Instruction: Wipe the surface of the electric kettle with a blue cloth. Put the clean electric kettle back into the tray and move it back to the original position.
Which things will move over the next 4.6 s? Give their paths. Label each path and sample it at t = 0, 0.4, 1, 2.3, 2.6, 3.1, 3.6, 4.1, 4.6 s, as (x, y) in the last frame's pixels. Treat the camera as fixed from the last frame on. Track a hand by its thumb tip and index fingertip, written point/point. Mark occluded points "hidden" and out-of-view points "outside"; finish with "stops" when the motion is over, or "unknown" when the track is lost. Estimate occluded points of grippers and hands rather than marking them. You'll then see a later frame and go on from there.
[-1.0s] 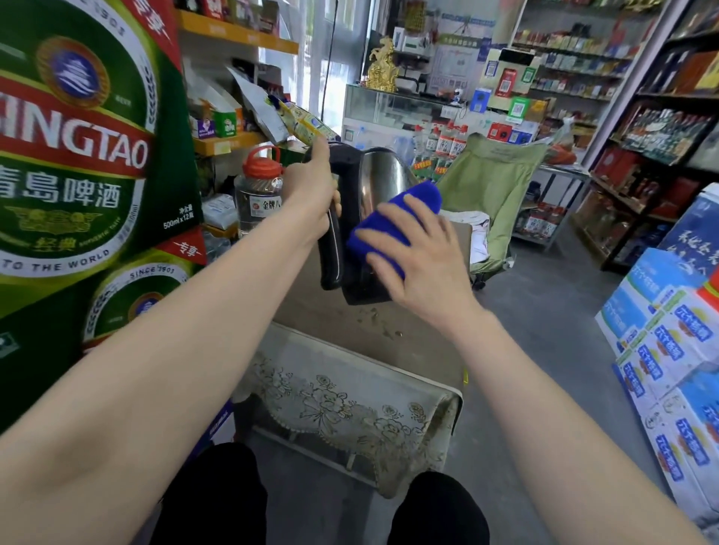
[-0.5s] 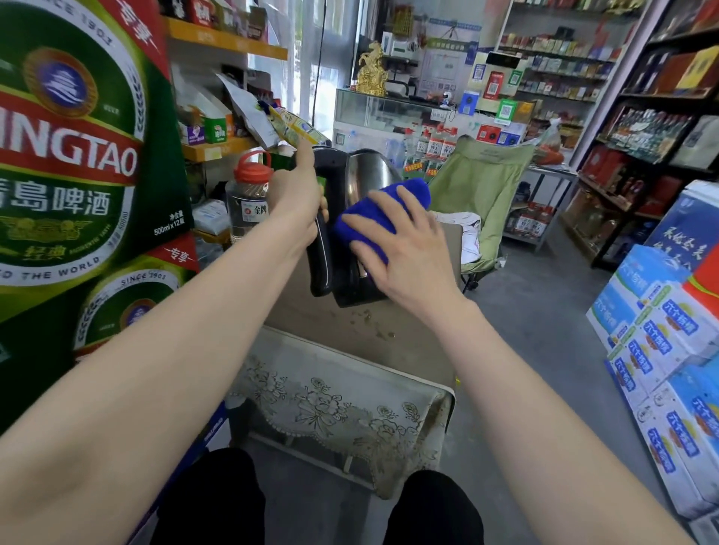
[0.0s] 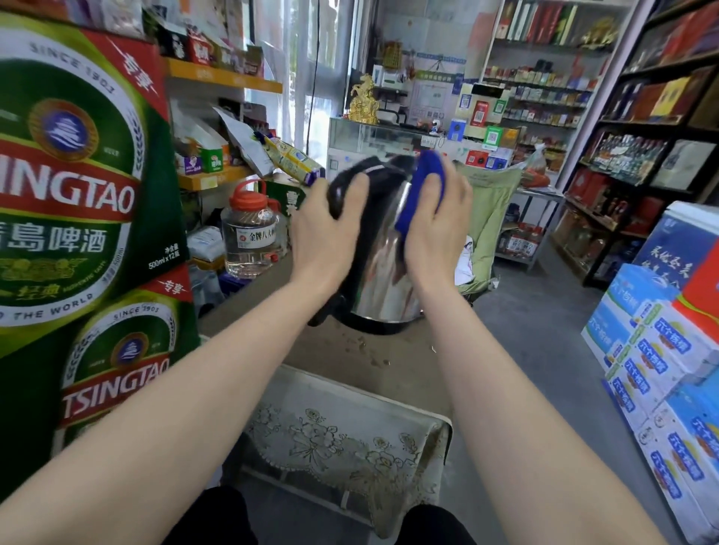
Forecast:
steel electric kettle with black handle: (380, 247) (403, 220) (400, 236) (406, 227) (395, 234) (383, 249) stops
blue cloth: (421, 191) (418, 264) (429, 253) (401, 346) stops
left hand: (359, 176)/(354, 202) (380, 193)/(363, 219) (358, 188)/(353, 224) (381, 185)/(382, 187) (368, 191)/(371, 191) (352, 212)/(354, 208) (353, 218)/(335, 223) (341, 296)/(315, 297) (340, 288)/(320, 279)
right hand: (437, 179)/(439, 156) (376, 292)/(382, 256) (427, 256)/(449, 231) (442, 213)/(437, 207) (426, 216)/(418, 211) (408, 226)/(401, 223) (415, 229)/(410, 227) (412, 274)/(418, 272) (422, 265)/(426, 264)

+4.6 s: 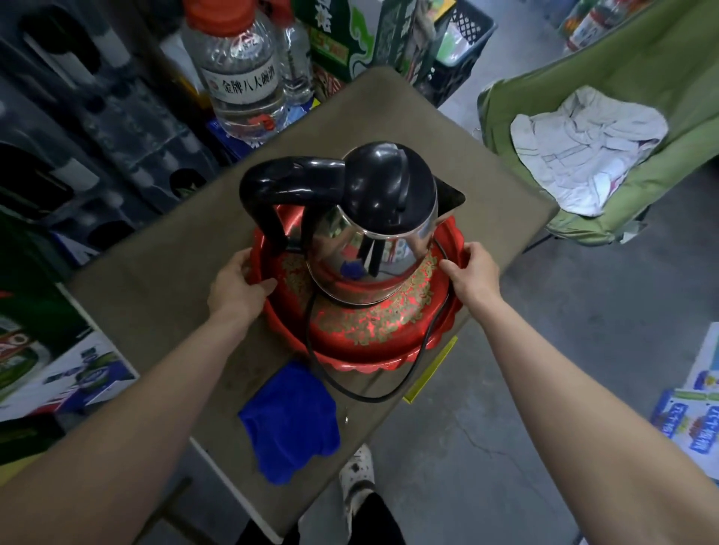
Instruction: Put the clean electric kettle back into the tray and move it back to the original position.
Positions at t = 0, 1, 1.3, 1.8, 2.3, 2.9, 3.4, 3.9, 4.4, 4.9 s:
steel electric kettle with black handle: (371, 222) outside outside hidden hidden hidden hidden hidden hidden hidden
round red tray: (357, 292) outside outside outside hidden hidden hidden hidden hidden hidden
left hand: (273, 278)/(255, 248) outside outside unknown
right hand: (443, 260)/(458, 252) (444, 538)/(444, 481) outside unknown

